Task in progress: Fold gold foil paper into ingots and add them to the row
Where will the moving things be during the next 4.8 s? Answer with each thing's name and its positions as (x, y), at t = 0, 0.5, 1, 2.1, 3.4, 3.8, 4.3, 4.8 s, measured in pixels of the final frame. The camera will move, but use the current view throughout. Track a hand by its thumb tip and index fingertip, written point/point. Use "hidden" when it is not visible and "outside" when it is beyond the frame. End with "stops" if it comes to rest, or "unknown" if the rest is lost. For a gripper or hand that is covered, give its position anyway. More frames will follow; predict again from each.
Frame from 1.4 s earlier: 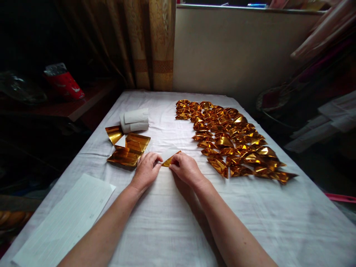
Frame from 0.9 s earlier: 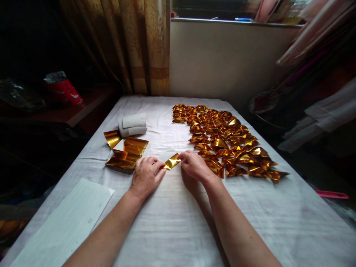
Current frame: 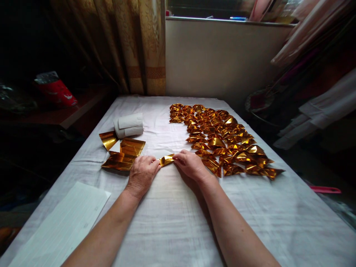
small folded gold foil paper: (166, 160) (166, 163) (166, 162) (165, 162) (166, 161) (164, 163) (163, 164) (167, 173)
left hand: (160, 165)/(160, 165) (163, 171)/(167, 164) (165, 172)/(167, 165) (165, 175)/(169, 167) (164, 175)/(169, 168) (161, 173)/(166, 162) (156, 168)/(158, 159) (163, 179)/(163, 173)
right hand: (174, 160)/(173, 160) (171, 166)/(170, 166) (174, 162)/(174, 163) (172, 162)/(174, 162) (174, 159)/(173, 160) (170, 166)/(168, 166) (168, 170)/(168, 165) (172, 176)/(172, 172)

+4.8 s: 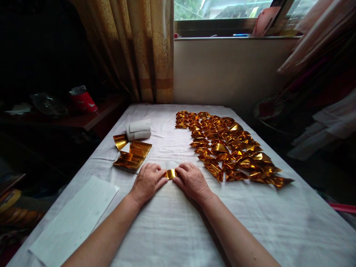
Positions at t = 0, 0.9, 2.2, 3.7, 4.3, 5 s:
left hand: (167, 179)/(167, 173) (164, 175)/(166, 175) (163, 174)/(166, 170) (162, 174)/(163, 173) (163, 170)/(170, 161) (167, 173)/(164, 169)
right hand: (174, 177)/(175, 173) (178, 172)/(178, 174) (167, 186)/(168, 169) (176, 181)/(177, 167) (178, 181)/(174, 172) (180, 178)/(171, 173)

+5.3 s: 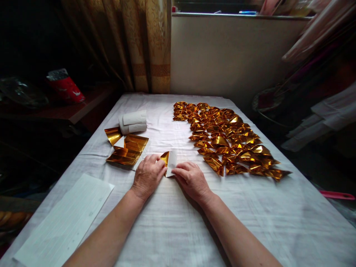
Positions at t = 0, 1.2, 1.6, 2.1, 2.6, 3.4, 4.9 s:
left hand: (165, 168)/(163, 168) (168, 174)/(163, 174) (167, 174)/(163, 173) (166, 174)/(163, 155) (166, 174)/(167, 160) (166, 174)/(168, 159) (161, 173)/(168, 157)
right hand: (174, 173)/(171, 173) (174, 167)/(175, 169) (177, 163)/(177, 156) (175, 156)/(176, 154) (173, 157)/(175, 154) (172, 159)/(168, 158) (173, 174)/(171, 167)

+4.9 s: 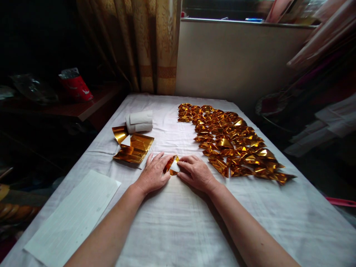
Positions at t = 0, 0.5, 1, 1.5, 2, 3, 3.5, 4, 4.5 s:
small folded gold foil paper: (173, 165) (168, 163) (166, 163) (166, 160) (165, 158) (167, 164) (167, 162) (167, 162) (164, 163)
left hand: (166, 172)/(174, 157) (169, 175)/(169, 155) (161, 171)/(158, 156) (159, 168)/(159, 165) (155, 167)/(163, 158) (159, 169)/(160, 169) (160, 165)/(159, 165) (158, 165)/(161, 161) (159, 166)/(164, 161)
right hand: (178, 173)/(176, 166) (173, 171)/(173, 170) (179, 167)/(176, 165) (175, 166)/(172, 164) (172, 162)/(169, 160) (175, 168)/(172, 169) (174, 161)/(171, 161) (174, 158)/(172, 156) (168, 171)/(164, 160)

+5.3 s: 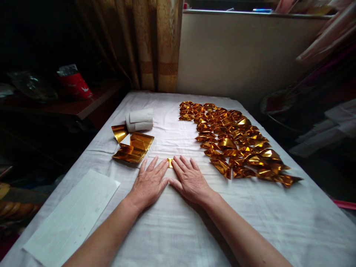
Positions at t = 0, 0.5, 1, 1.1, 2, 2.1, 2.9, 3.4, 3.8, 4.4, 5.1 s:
small folded gold foil paper: (170, 162) (172, 162) (172, 163) (171, 162) (172, 163) (172, 163) (175, 164) (175, 163) (177, 160) (173, 151) (174, 151)
left hand: (167, 177)/(169, 163) (163, 175)/(165, 162) (162, 174)/(166, 162) (163, 174)/(166, 162) (164, 168)/(166, 162) (164, 167)/(165, 163) (167, 164)/(165, 163) (165, 165)/(166, 164) (168, 159)/(166, 163) (165, 147)/(165, 151) (166, 149)/(165, 154)
right hand: (169, 179)/(171, 161) (174, 176)/(177, 159) (174, 175)/(175, 160) (177, 175)/(177, 160) (176, 176)/(177, 160) (176, 176)/(177, 160) (183, 166)/(180, 162) (185, 164)/(180, 160) (185, 159)/(181, 156) (182, 149)/(177, 147) (184, 149)/(181, 148)

